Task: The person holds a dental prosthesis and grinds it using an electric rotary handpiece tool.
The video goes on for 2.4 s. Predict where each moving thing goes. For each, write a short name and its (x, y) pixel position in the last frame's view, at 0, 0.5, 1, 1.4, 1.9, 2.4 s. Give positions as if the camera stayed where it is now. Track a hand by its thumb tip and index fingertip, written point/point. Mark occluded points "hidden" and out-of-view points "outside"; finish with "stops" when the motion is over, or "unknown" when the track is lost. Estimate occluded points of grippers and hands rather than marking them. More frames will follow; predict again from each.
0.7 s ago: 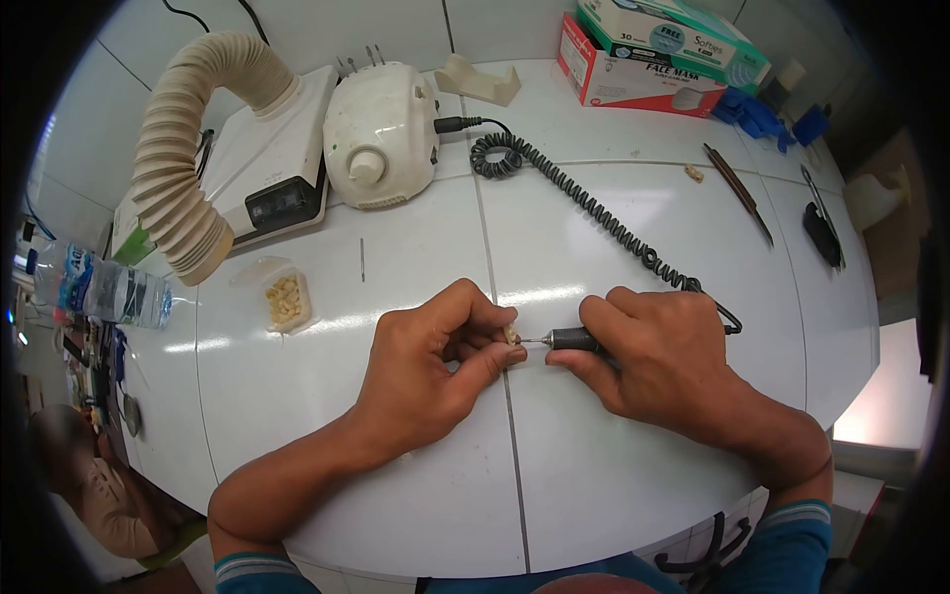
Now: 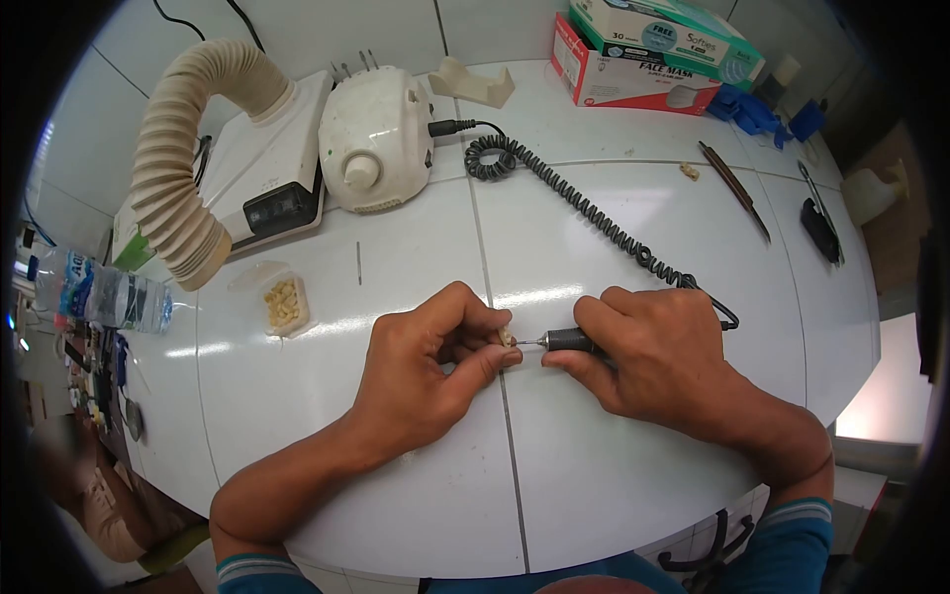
left hand: (508, 351)/(493, 334) (509, 352)/(491, 335) (506, 352)/(502, 325) (501, 347)/(505, 327) (501, 348)/(513, 311) (506, 355)/(506, 318)

